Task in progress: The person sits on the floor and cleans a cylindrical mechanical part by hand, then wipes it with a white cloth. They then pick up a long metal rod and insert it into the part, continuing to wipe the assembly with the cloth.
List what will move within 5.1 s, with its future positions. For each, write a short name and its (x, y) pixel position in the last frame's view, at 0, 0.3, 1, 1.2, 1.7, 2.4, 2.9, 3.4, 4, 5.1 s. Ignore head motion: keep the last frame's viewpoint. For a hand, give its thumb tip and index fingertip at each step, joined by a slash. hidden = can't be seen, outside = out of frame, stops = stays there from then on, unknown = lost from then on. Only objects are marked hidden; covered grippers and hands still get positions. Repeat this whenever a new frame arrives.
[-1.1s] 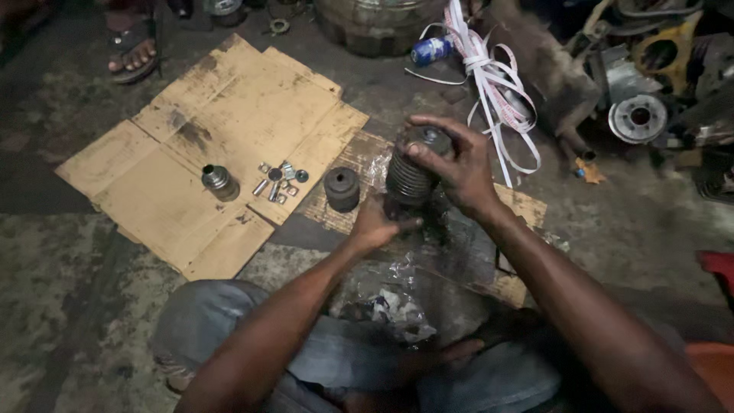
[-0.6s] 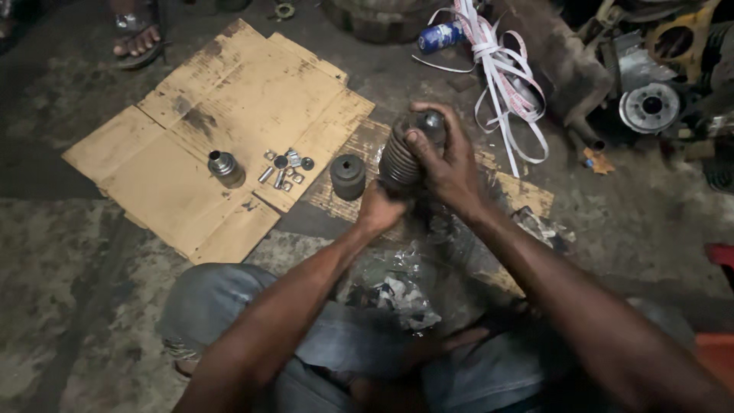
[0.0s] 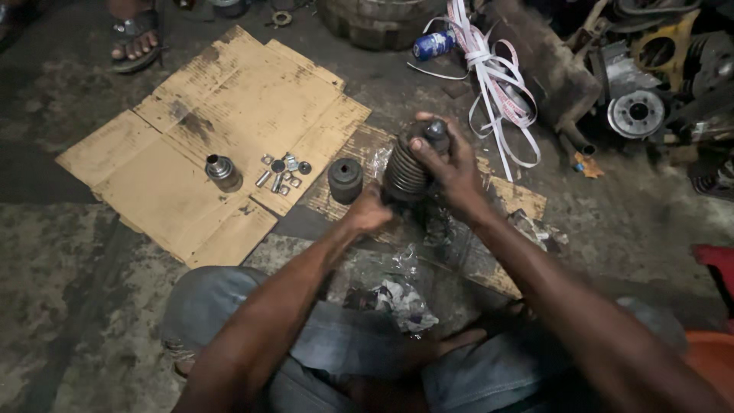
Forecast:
metal axle shaft with joint housing: (405, 202) (398, 169) (371, 178) (361, 190) (355, 191) (364, 188) (369, 187) (379, 188) (375, 194) (384, 203)
black ribbed rubber boot: (412, 162) (390, 197) (369, 206) (360, 227) (357, 223) (361, 224) (363, 226) (369, 225) (365, 224) (364, 232)
black ribbed rubber boot: (345, 180) (345, 180) (345, 180) (345, 180) (343, 186) (444, 144) (441, 120) (419, 78) (423, 80) (380, 165)
left hand: (403, 212)/(404, 196) (402, 205)/(403, 189) (375, 171)/(373, 150) (362, 170)/(362, 149) (354, 178)/(351, 162) (373, 167)/(366, 155) (388, 160)/(383, 137) (409, 164)/(403, 140) (407, 163)/(402, 138) (390, 216)/(396, 194)
right hand: (418, 144)/(420, 123) (389, 174)/(393, 151) (358, 217)/(383, 149) (379, 231)/(376, 183) (346, 193)/(352, 161) (473, 120)/(443, 134) (458, 107)/(426, 114) (428, 61)/(405, 61) (400, 110)/(418, 72) (364, 185)/(379, 152)

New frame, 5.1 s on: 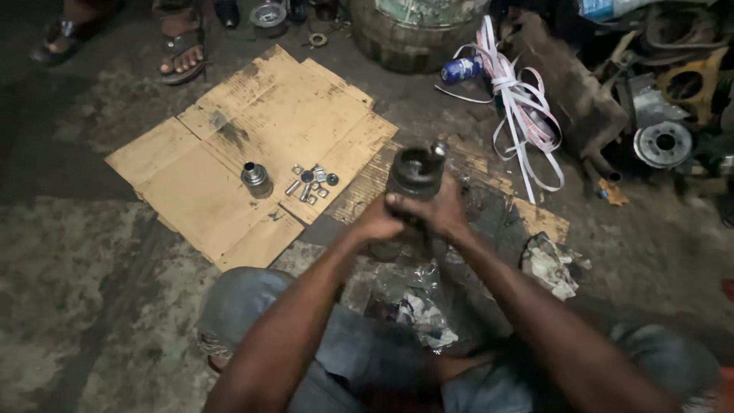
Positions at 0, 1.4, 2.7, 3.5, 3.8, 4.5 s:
metal axle shaft with joint housing: (407, 218) (380, 211) (375, 208) (381, 201) (374, 191) (373, 201)
black ribbed rubber boot: (387, 245) (339, 223) (328, 213) (336, 202) (333, 180) (323, 207)
black ribbed rubber boot: (414, 181) (461, 183) (434, 195) (446, 194) (444, 192) (432, 192)
stained white cloth: (550, 265) (550, 265) (522, 194) (518, 206) (503, 229) (545, 176)
left hand: (413, 231)/(420, 210) (402, 211)/(397, 210) (433, 220)/(393, 181) (436, 227)/(414, 167) (427, 228)/(415, 172) (429, 223)/(404, 171)
right hand: (392, 199)/(407, 169) (464, 167)/(444, 174) (502, 211)/(509, 184) (487, 209)/(488, 182) (490, 192)/(479, 203) (530, 173)/(518, 175)

